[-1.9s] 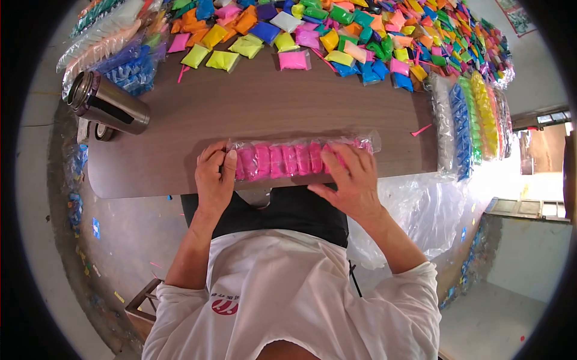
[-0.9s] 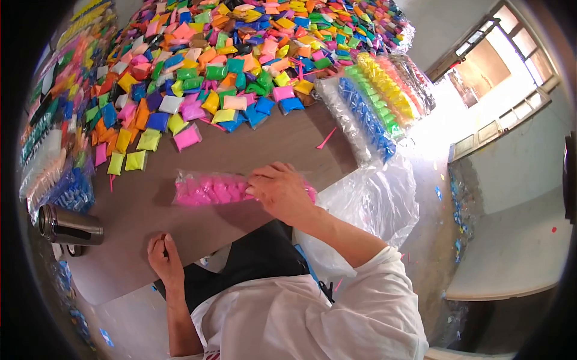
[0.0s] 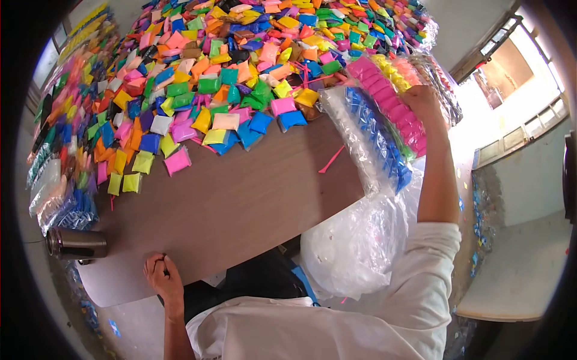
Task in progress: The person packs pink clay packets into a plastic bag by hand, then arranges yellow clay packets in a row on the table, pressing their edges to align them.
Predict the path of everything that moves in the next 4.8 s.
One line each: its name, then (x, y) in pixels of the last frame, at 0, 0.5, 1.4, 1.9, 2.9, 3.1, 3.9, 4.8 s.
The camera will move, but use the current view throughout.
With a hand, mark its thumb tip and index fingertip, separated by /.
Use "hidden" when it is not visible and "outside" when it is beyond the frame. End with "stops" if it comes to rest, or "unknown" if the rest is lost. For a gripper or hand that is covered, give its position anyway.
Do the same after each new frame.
left hand: (165, 258)/(166, 265) (164, 259)/(165, 263) (169, 259)/(168, 265) (172, 236)/(173, 250) (199, 201)/(195, 217) (193, 201)/(192, 217) (196, 204)/(195, 214) (202, 224)/(196, 226)
right hand: (406, 95)/(410, 97) (387, 97)/(390, 89) (265, 208)/(263, 195) (267, 202)/(263, 191) (225, 186)/(223, 182) (204, 164)/(205, 158) (165, 171)/(170, 155) (179, 151)/(181, 147)

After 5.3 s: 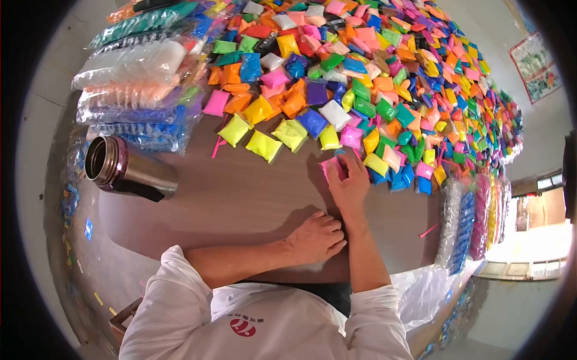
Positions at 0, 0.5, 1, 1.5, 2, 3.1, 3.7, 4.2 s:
yellow clay packet: (264, 146) (264, 146) (260, 149) (271, 182) (312, 200) (345, 207) (350, 219) (254, 189)
left hand: (343, 243)/(333, 240) (341, 243)/(336, 239) (335, 251)/(344, 239) (325, 258)/(334, 250) (336, 253)/(338, 246) (344, 210)/(341, 230) (349, 225)/(337, 238) (342, 246)/(343, 243)
right hand: (334, 164)/(341, 157) (319, 161)/(321, 151) (257, 154)/(264, 136) (268, 184)/(276, 171) (308, 200)/(312, 197) (352, 210)/(346, 209) (353, 216)/(351, 207) (257, 188)/(261, 175)

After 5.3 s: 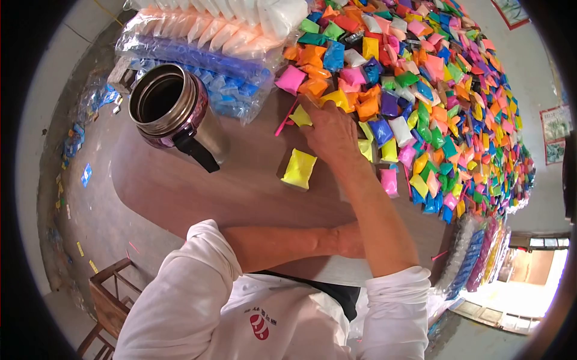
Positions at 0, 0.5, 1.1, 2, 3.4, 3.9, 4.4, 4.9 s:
yellow clay packet: (302, 116) (337, 134) (341, 189) (321, 177) stops
yellow clay packet: (365, 149) (365, 149) (365, 149) (365, 149) (396, 235) stops
left hand: (379, 252)/(395, 242) (383, 249)/(391, 242) (374, 250)/(377, 247) (372, 257)/(369, 248) (397, 236)/(387, 236) (396, 233)/(387, 238) (394, 236)/(383, 237) (393, 240)/(383, 243)
right hand: (309, 125)/(304, 96) (335, 141)/(347, 129) (338, 193)/(343, 183) (321, 187)/(330, 169) (401, 232)/(399, 227) (400, 234)/(392, 229) stops

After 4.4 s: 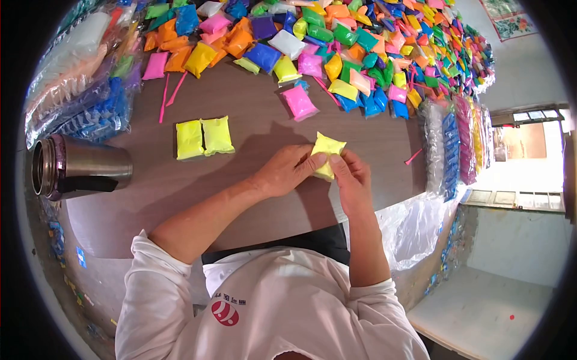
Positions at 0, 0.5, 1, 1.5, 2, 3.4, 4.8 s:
yellow clay packet: (326, 154) (328, 153) (332, 124) (247, 132) stops
yellow clay packet: (246, 65) (246, 65) (246, 65) (246, 65) (246, 65) (327, 171) (281, 128)
left hand: (325, 157)/(319, 163) (327, 163)/(321, 170) (326, 184)/(311, 184) (315, 197)/(320, 187) (322, 190)/(312, 187) (331, 173)/(320, 174) (327, 203)/(311, 200)
right hand: (335, 154)/(325, 151) (333, 152)/(325, 147) (337, 121)/(336, 118) (253, 126)/(262, 114) (253, 91)/(255, 81) (331, 159)/(324, 156) (285, 122)/(289, 123)

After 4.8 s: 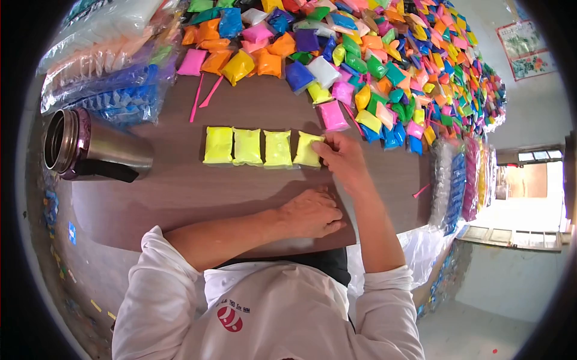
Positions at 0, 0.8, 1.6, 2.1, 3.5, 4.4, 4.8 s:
yellow clay packet: (319, 93) (317, 90) (357, 165) (349, 199) (351, 200) (332, 154) (328, 152)
left hand: (341, 226)/(327, 222) (338, 223)/(326, 218) (347, 175)/(342, 201) (355, 209)/(336, 205) (351, 203)/(334, 202) (342, 225)/(328, 219) (340, 225)/(331, 218)
right hand: (314, 145)/(317, 146) (316, 103)/(327, 99) (369, 171)/(369, 159) (357, 199)/(362, 176) (352, 203)/(347, 196) (334, 152)/(340, 149) (323, 158)/(330, 148)

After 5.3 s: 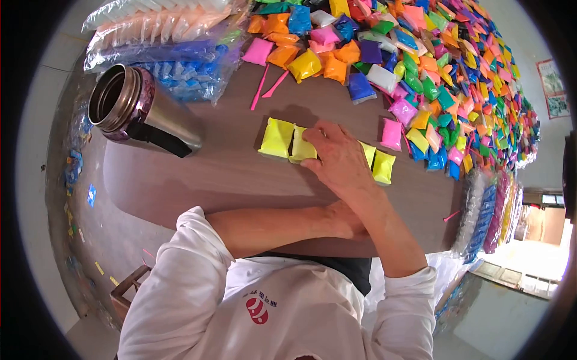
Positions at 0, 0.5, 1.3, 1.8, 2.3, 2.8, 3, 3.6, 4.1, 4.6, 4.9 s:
yellow clay packet: (366, 156) (366, 156) (360, 159) (347, 156) stops
yellow clay packet: (417, 140) (417, 140) (417, 140) (417, 140) (417, 140) (425, 137) (433, 164) (410, 190) (403, 175) stops
blue clay packet: (417, 152) (417, 152) (417, 152) (417, 152) (417, 152) (415, 156) (414, 140) stops
left hand: (371, 232)/(377, 226) (370, 235)/(379, 224) (377, 232)/(369, 226) (377, 231)/(371, 226) (382, 233)/(372, 226) (385, 231)/(370, 224) (393, 219)/(374, 218) (387, 224)/(372, 220) stops
right hand: (307, 163)/(309, 136) (310, 163)/(310, 145) (356, 171)/(356, 143) (343, 162)/(346, 139) (431, 168)/(434, 164) (427, 139)/(433, 136) (443, 162)/(434, 160) (415, 191)/(408, 188) (406, 176)/(404, 173) (411, 173)/(415, 175) (422, 119)/(421, 111)

